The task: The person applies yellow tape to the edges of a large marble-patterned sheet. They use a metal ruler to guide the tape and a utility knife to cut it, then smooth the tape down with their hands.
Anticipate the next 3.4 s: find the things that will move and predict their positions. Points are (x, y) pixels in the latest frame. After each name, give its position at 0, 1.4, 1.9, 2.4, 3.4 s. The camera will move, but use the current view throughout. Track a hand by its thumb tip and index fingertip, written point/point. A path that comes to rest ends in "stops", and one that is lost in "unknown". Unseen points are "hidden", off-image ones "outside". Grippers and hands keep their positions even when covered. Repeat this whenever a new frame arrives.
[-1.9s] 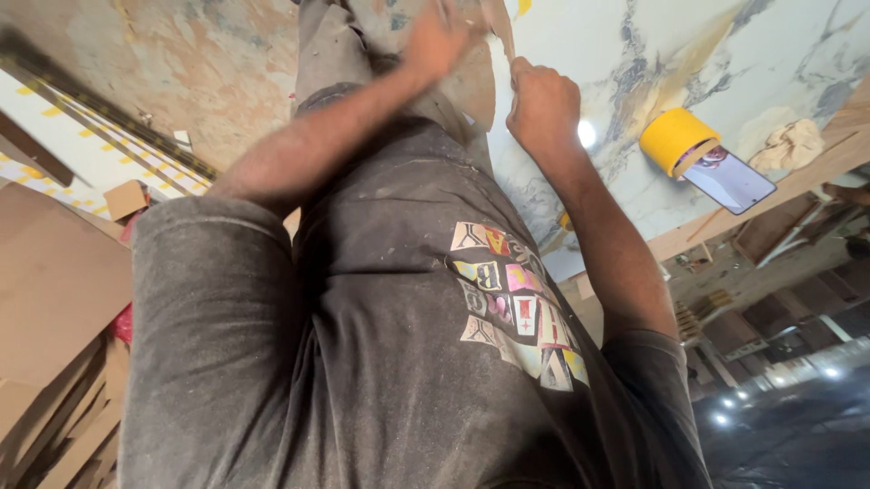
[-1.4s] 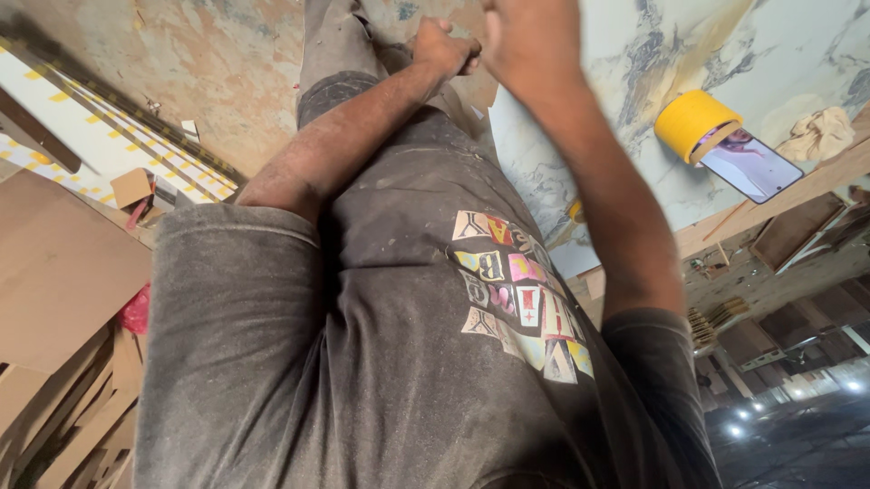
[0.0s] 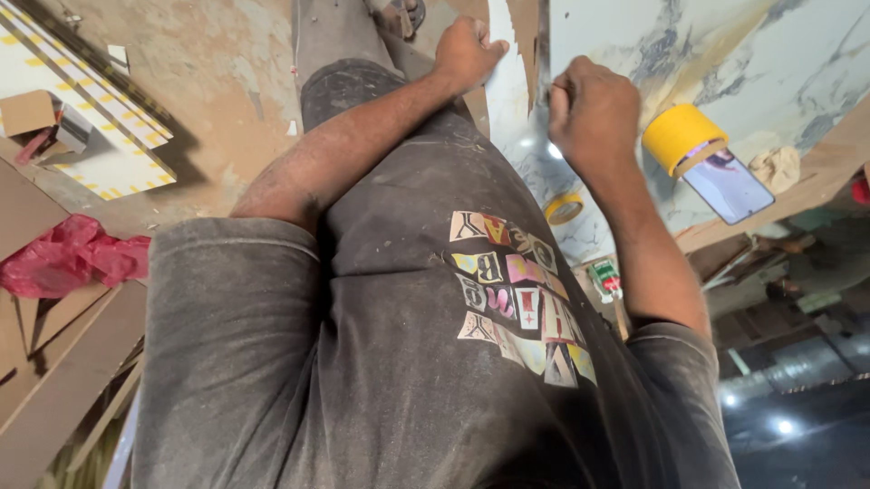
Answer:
metal try square ruler: (544, 48) (529, 110) (535, 161) (514, 100) outside
white laminate offcut: (504, 68) (465, 110) hidden hidden hidden
left hand: (504, 46)/(481, 55) (433, 48)/(414, 43) unknown
right hand: (559, 95)/(565, 96) (550, 154)/(554, 155) (546, 191)/(551, 191) (537, 173)/(540, 170) outside

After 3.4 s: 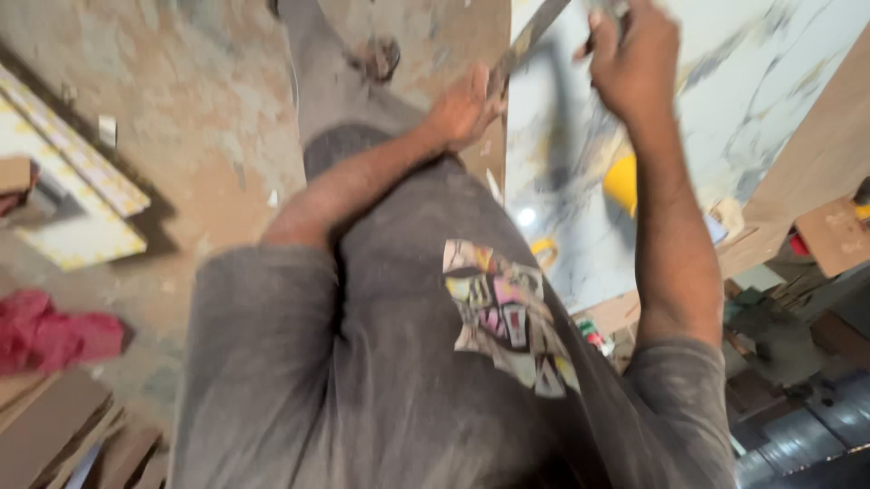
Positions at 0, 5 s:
metal try square ruler: (533, 34) (507, 188)
right hand: (592, 27)/(597, 5) (546, 239)/(541, 251)

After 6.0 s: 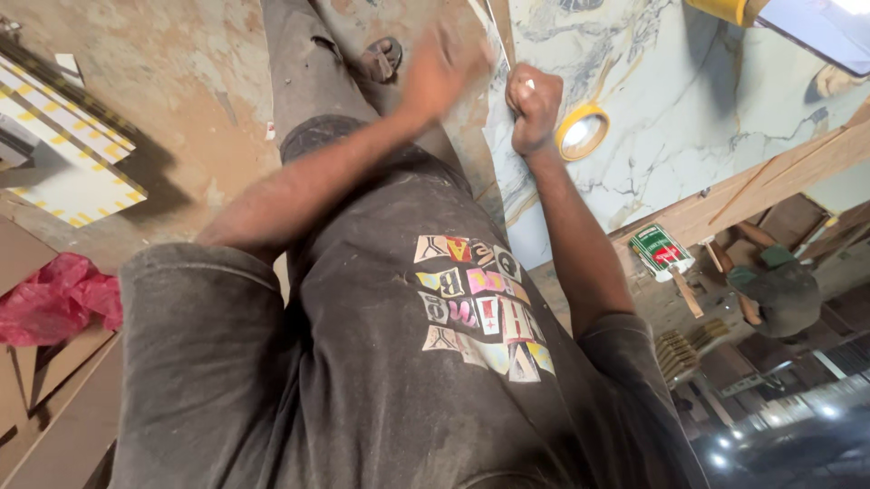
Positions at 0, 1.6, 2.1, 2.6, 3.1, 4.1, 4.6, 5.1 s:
metal try square ruler: (492, 30) (506, 82) (483, 75) (447, 73) (513, 86) hidden (527, 142) (527, 137)
wide stack of yellow tape rolls: (725, 9) hidden outside (717, 34) hidden hidden hidden hidden
smartphone: (818, 30) (818, 30) (778, 29) hidden hidden hidden hidden hidden
right hand: (526, 83)/(525, 104) (549, 128)/(546, 137) outside/(728, 18) (713, 26)/(747, 39) (557, 185)/(569, 158) (542, 183)/(547, 184) (544, 187)/(554, 190) (539, 170)/(546, 172)

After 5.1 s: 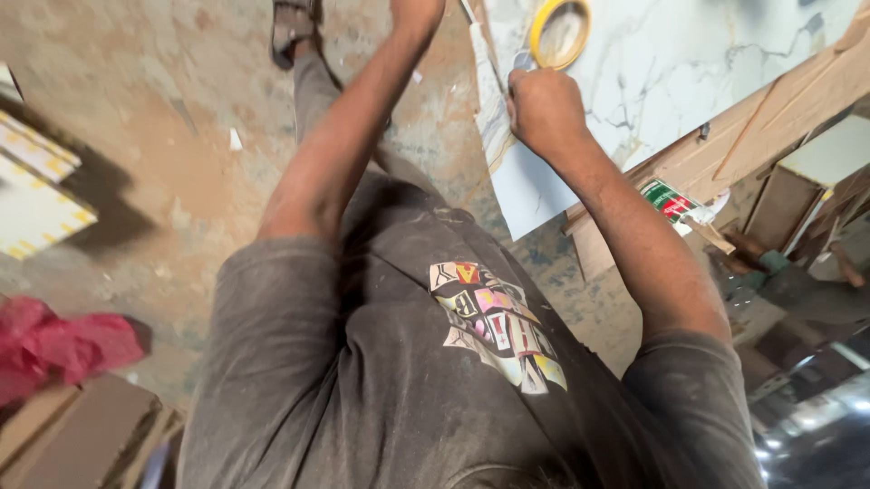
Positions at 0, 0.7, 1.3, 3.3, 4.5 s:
metal try square ruler: (489, 48) (506, 81) (518, 106) (511, 131) (518, 162)
narrow laminate offcut strip: (487, 88) (414, 105) hidden hidden hidden
left hand: (465, 1)/outside (376, 63)/(355, 71) (460, 31)/(468, 24) (478, 89)/(461, 88) (480, 145)/(475, 154)
right hand: (509, 88)/(517, 89) (526, 112)/(531, 108) (556, 169)/(566, 167) (533, 180)/(539, 179) (534, 195)/(541, 193)

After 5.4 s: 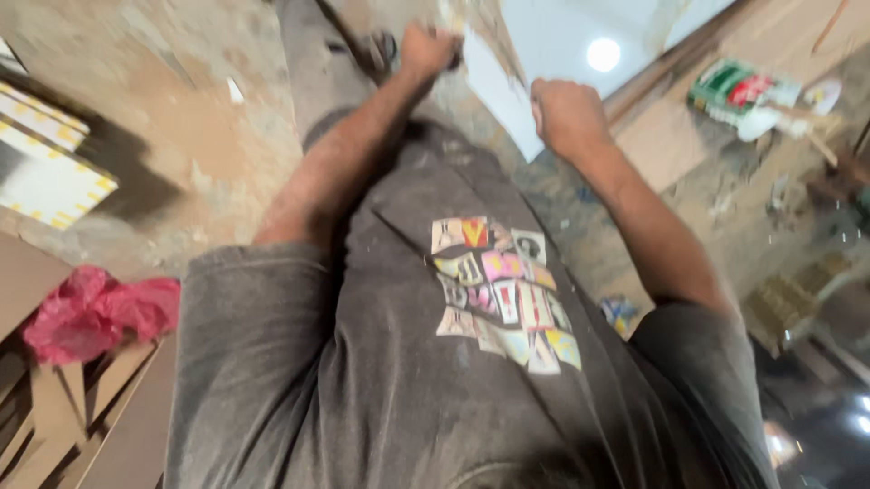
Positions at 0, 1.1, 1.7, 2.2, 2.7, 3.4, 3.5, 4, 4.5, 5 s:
metal try square ruler: (510, 52) (509, 80) (503, 24) (496, 54) (488, 112) outside outside stops
right hand: (532, 101)/(537, 97) (559, 154)/(564, 149) (529, 61)/(534, 54) (549, 114)/(550, 107) (544, 169)/(545, 161) (616, 16)/(635, 19) (615, 19)/(643, 28) outside (479, 31)/(527, 8) (548, 41)/(589, 33)

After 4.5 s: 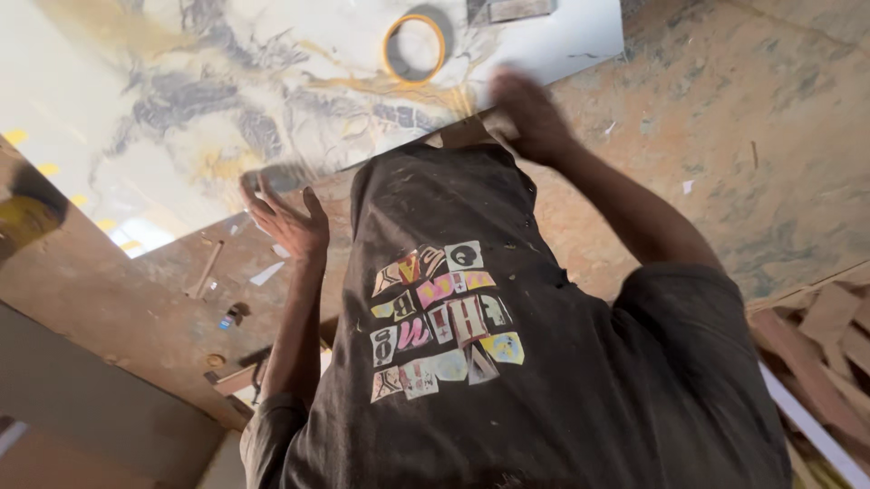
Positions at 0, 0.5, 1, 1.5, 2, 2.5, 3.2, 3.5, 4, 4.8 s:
thin yellow tape roll: (415, 48) (404, 54) (483, 129) (545, 112) (561, 82) (565, 96) (571, 115) (555, 115) (542, 81) (547, 94)
left hand: (306, 184)/(260, 169) (419, 97)/(413, 76) (485, 131)/(489, 100) (567, 86)/(568, 77) (600, 24)/outside (601, 33)/outside (577, 106)/(583, 81) (570, 116)/(568, 101) (584, 58)/(588, 31) (590, 28)/(584, 11)
right hand: (496, 130)/(494, 87) (517, 100)/(525, 63) (499, 156)/(507, 146) (575, 121)/(566, 128) (592, 77)/(576, 96) (581, 66)/(570, 77) (576, 131)/(573, 130) (561, 133)/(558, 115) (572, 83)/(562, 109) (548, 88)/(557, 98)

